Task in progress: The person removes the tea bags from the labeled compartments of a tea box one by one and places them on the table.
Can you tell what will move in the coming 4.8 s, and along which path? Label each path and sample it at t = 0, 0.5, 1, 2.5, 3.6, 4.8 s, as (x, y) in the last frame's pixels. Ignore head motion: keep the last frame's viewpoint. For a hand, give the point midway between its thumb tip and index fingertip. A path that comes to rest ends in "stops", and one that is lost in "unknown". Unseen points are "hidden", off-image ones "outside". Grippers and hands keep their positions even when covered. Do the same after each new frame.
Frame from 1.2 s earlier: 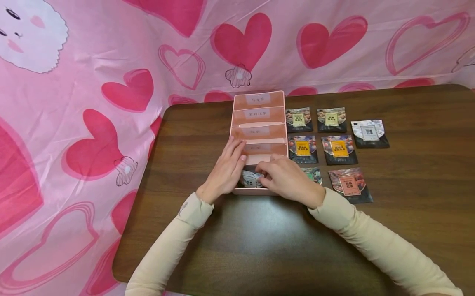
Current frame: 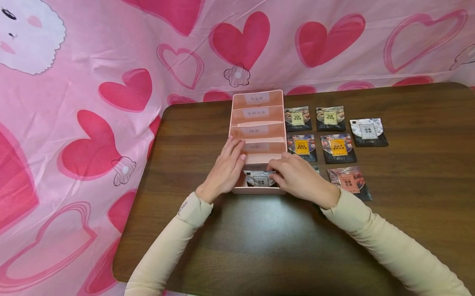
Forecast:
white and black tea bag packet: (260, 178) (263, 177) (263, 174) (282, 156) (343, 149) (387, 163)
right hand: (269, 176) (272, 174) (272, 167) (295, 143) (359, 134) (402, 147)

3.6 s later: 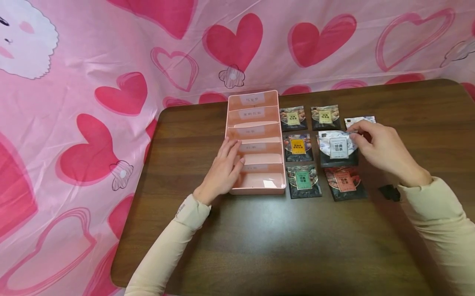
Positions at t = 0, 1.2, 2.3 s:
white and black tea bag packet: (338, 148) (381, 160) (378, 166)
right hand: (352, 133) (395, 145) (389, 153)

